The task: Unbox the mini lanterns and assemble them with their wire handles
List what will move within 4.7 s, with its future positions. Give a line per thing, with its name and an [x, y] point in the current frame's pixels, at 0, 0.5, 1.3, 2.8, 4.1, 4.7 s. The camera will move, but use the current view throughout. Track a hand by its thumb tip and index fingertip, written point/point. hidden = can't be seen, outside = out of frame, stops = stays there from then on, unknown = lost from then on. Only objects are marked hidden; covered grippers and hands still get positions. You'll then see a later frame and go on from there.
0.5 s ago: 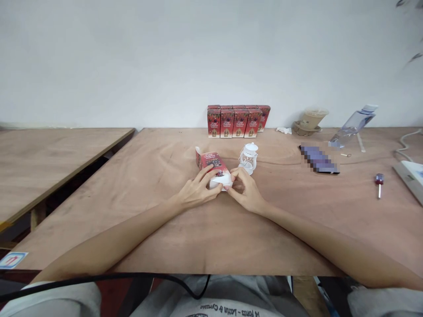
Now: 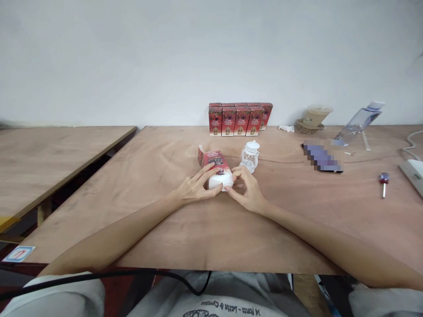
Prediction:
red lantern carton: [215, 168] [215, 168] [215, 167] [219, 172] [231, 171] [232, 173]
white mini lantern: [250, 157] [250, 157] [250, 157] [250, 157] [245, 139] [234, 153]
left hand: [217, 189]/[222, 181] [219, 191]/[222, 174] [220, 191]/[223, 182] [217, 186]/[202, 156] [229, 181]/[213, 158] [230, 181]/[222, 143]
right hand: [227, 188]/[232, 184] [228, 184]/[235, 183] [228, 183]/[234, 184] [241, 172]/[259, 156] [237, 149]/[251, 106] [231, 161]/[234, 144]

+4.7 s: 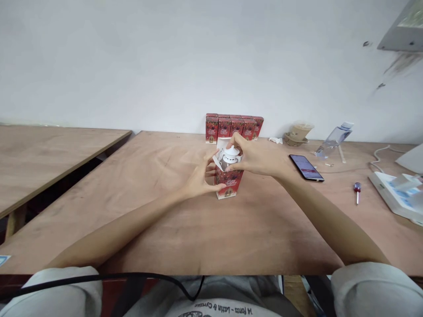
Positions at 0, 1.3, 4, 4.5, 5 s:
red lantern carton: [228, 179] [229, 178] [257, 133] stops
right hand: [227, 168]/[230, 152] [234, 164]/[223, 152] [254, 143]/[263, 139] [231, 133]/[231, 129] [210, 139]/[206, 128]

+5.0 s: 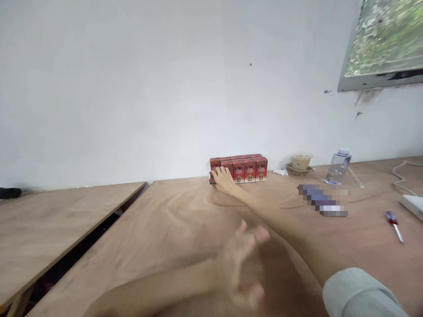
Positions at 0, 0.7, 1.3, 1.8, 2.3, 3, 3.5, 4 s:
red lantern carton: [217, 175] [214, 199] [221, 208] [224, 207] [225, 210] [225, 208] [219, 208] [220, 209]
left hand: [237, 236]/[230, 214] [213, 205]/[207, 195] [216, 209]/[208, 196] [221, 220]/[213, 201] [222, 223]/[215, 202] [222, 221]/[214, 201] [216, 214]/[209, 198] [218, 214]/[210, 198]
right hand: [218, 182]/[213, 173] [223, 201]/[226, 188] [237, 214]/[235, 201] [242, 207]/[240, 198] [245, 215]/[244, 200] [250, 202]/[249, 197] [251, 199]/[249, 194] [242, 214]/[241, 217]

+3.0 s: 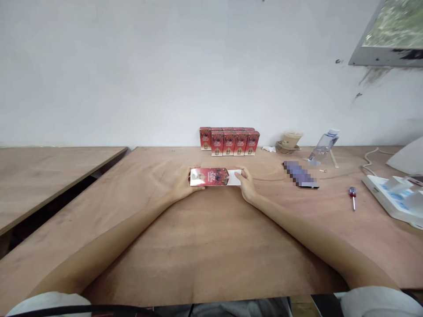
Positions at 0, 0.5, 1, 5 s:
right hand: [235, 173]/[234, 169] [236, 170]/[235, 165] [226, 182]/[224, 186] [227, 185]/[224, 185]

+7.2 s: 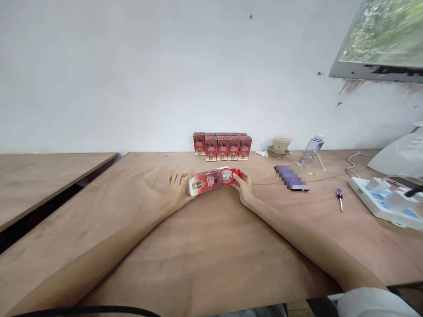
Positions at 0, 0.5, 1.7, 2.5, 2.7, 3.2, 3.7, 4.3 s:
red lantern carton: [206, 182] [197, 176] [199, 182] [197, 181] [195, 182] [204, 178] stops
red mini lantern: [231, 176] [239, 170] [234, 175] stops
left hand: [196, 191]/[193, 178] [193, 189]/[191, 173] [197, 194]/[207, 189] [197, 189]/[207, 182] [199, 194]/[210, 191] [197, 191]/[206, 188] [199, 195]/[197, 199] [200, 196]/[208, 184]
right hand: [235, 174]/[241, 175] [241, 164]/[243, 156] [207, 199]/[209, 192] [218, 197]/[215, 190] [218, 194]/[215, 184] [219, 188]/[215, 187] [214, 196]/[207, 187] [211, 193]/[207, 183]

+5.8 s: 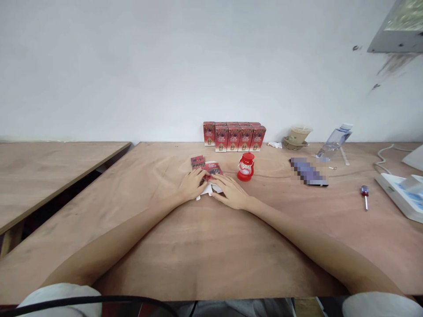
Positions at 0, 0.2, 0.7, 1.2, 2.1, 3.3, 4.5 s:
red lantern carton: [208, 173] [195, 169] [172, 165] [166, 156] stops
red mini lantern: [246, 166] [246, 166] [246, 166] [244, 169] [240, 173] [228, 188] [229, 186]
left hand: [206, 181]/[209, 178] [199, 171]/[196, 170] [175, 167]/[174, 167] [185, 156]/[186, 153] [232, 171]/[230, 171] [223, 167]/[227, 171] [215, 163]/[224, 168]
right hand: [213, 194]/[209, 182] [218, 187]/[215, 178] [235, 188]/[230, 180] unknown

